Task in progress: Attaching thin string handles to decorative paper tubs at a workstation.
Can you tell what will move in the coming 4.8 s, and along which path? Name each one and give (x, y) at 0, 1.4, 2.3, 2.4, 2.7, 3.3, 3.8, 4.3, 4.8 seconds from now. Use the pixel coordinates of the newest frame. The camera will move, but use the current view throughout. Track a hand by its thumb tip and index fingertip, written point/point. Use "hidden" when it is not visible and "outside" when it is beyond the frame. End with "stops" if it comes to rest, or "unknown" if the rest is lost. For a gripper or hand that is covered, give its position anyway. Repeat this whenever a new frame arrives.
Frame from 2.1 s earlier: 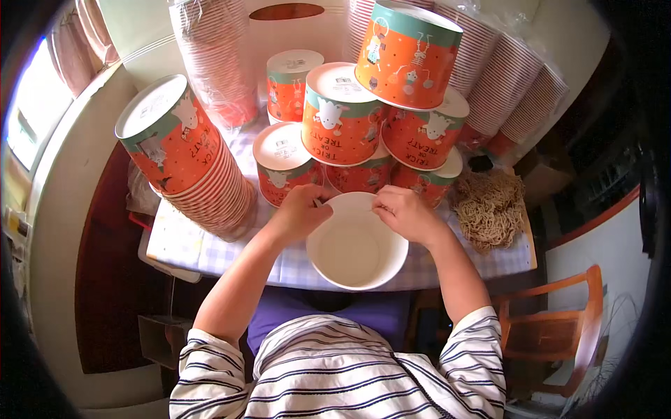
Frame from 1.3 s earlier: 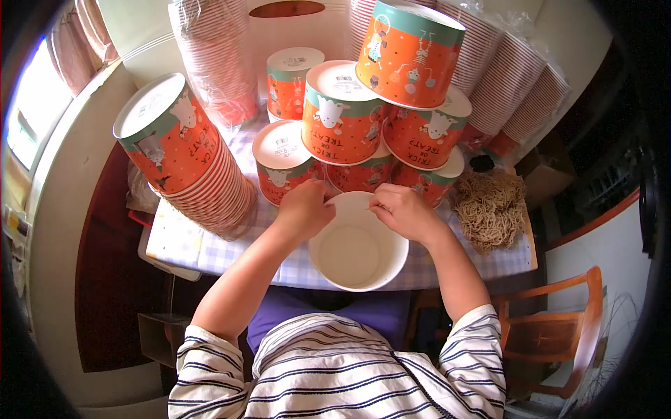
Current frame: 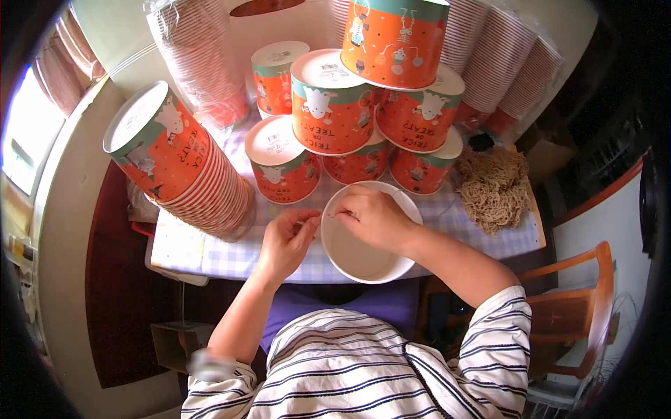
orange paper tub with white interior: (370, 237) (370, 236) (366, 227) (366, 225) (366, 230) (375, 205) (373, 205) (365, 199) (364, 196)
thin tan string handle: (330, 216) (331, 214) (334, 226) (337, 231) (327, 250) (335, 247) (330, 248) (340, 253) (341, 250)
left hand: (315, 219)/(320, 215) (318, 218)/(326, 214) (302, 231)/(308, 236) (298, 235)/(305, 240) (289, 251)/(298, 256) (324, 270)/(329, 274) (317, 268)/(324, 272) (338, 274)/(338, 272) (331, 273)/(329, 264)
right hand: (341, 216)/(340, 213) (338, 212)/(337, 210) (355, 250)/(357, 226) (354, 267)/(356, 246) (339, 315)/(345, 305) (330, 282)/(329, 279) (340, 274)/(340, 272) (339, 270)/(344, 265) (344, 271)/(346, 265)

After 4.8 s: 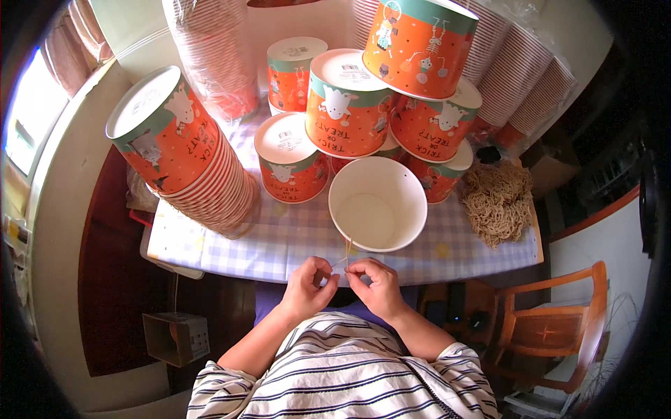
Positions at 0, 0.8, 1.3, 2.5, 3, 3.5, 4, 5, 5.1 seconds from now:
left hand: (334, 277)/(333, 267) (338, 264)/(343, 252) (339, 260)/(342, 252) (332, 257)/(334, 261) (336, 259)/(339, 259) (332, 262)/(328, 256) (336, 267)/(335, 258) (328, 261)/(329, 257) (328, 259)/(329, 254)
right hand: (348, 275)/(351, 270) (347, 280)/(351, 275) (349, 276)/(352, 271) (341, 256)/(336, 250) (346, 256)/(337, 253) (348, 256)/(340, 253) (347, 256)/(339, 254) (348, 252)/(344, 251) (348, 253)/(344, 251)

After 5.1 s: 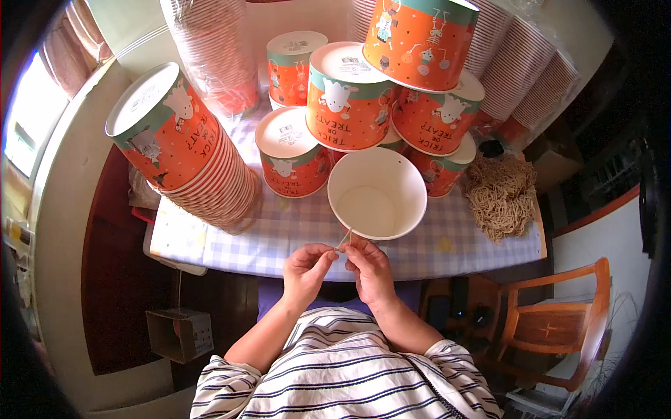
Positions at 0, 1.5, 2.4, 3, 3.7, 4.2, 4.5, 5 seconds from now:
left hand: (330, 253)/(331, 249) (337, 251)/(335, 247) (332, 253)/(332, 247) (334, 251)/(331, 252) (330, 261)/(335, 258) (333, 260)/(335, 262) (332, 262)/(335, 264) (329, 268)/(331, 269)
right hand: (350, 247)/(346, 245) (352, 247)/(349, 246) (357, 246)/(353, 244) (358, 245)/(355, 244) (344, 257)/(340, 254) (345, 254)/(342, 256) (345, 251)/(342, 253) (336, 262)/(333, 260)

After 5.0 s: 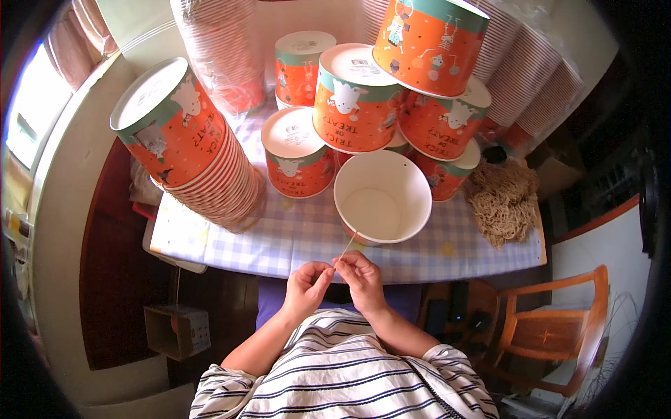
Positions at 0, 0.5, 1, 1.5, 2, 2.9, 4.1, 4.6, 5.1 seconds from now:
thin tan string handle: (345, 250) (355, 241) (356, 238) (374, 254) (369, 254) hidden (368, 256) (364, 257) (367, 262)
left hand: (331, 269)/(333, 271) (344, 289)/(344, 289) (349, 297)/(347, 293) (337, 270)/(340, 256) (364, 259)/(371, 246) (367, 262)/(378, 246) (365, 256)/(368, 250) (364, 254)/(371, 244) (343, 300)/(353, 284)
right hand: (338, 264)/(336, 262) (353, 247)/(350, 244) (357, 240)/(351, 238) (374, 259)/(373, 253) (368, 260)/(365, 259) (363, 260)/(360, 261) (366, 260)/(361, 259) (366, 262)/(361, 261) (364, 273)/(359, 272)

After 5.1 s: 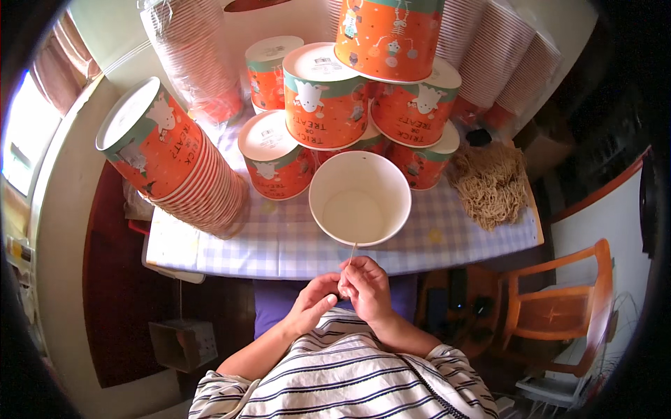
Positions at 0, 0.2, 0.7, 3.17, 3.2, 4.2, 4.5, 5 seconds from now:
orange paper tub with white interior: (360, 199) (362, 200) (391, 198) (390, 193) (390, 193) (390, 193) (389, 199) (386, 217)
thin tan string handle: (352, 256) (345, 294) (369, 284) (383, 260) (384, 259) (364, 224) (399, 216) (431, 213)
left hand: (332, 295)/(341, 279) (321, 303)/(328, 308) (312, 308)/(301, 322) (324, 284)/(326, 286) (324, 284)/(326, 286) (351, 220)/(350, 208) (355, 173)/(350, 155) (335, 240)/(330, 213)
right hand: (349, 267)/(344, 266) (367, 256)/(362, 256) (439, 228)/(435, 229) (332, 288)/(332, 280) (333, 288)/(333, 280) (374, 229)/(375, 219) (376, 170)/(378, 170) (357, 219)/(355, 215)

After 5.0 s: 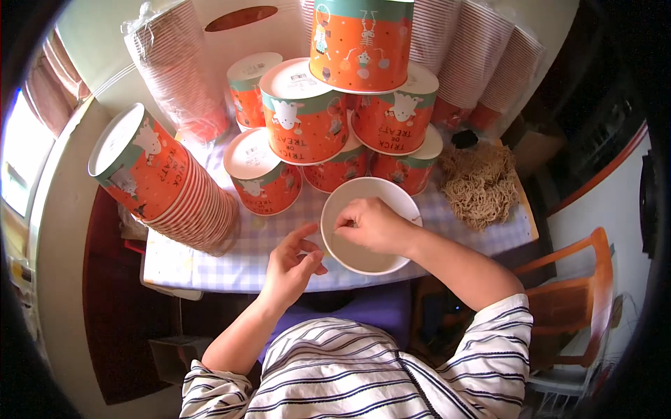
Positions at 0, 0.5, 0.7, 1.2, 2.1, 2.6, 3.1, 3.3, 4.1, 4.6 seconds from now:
thin tan string handle: (415, 220) (327, 231) (327, 231) (326, 230) (321, 251) (353, 271) (342, 271) (341, 275) (331, 272) (334, 271)
left hand: (321, 253)/(315, 227) (315, 244)/(314, 229) (315, 244)/(315, 230) (316, 243)/(315, 230) (311, 250)/(312, 249) (315, 305)/(318, 304) (310, 272)/(317, 276) (331, 272)/(339, 269) (323, 281)/(326, 276) (324, 288)/(322, 283)
right hand: (341, 231)/(339, 227) (338, 230)/(334, 226) (336, 230)/(333, 226) (335, 229)/(331, 225) (332, 254)/(333, 234) (371, 284)/(365, 268) (360, 269)/(346, 261) (347, 276)/(337, 268) (346, 280)/(346, 273) (340, 298)/(341, 291)

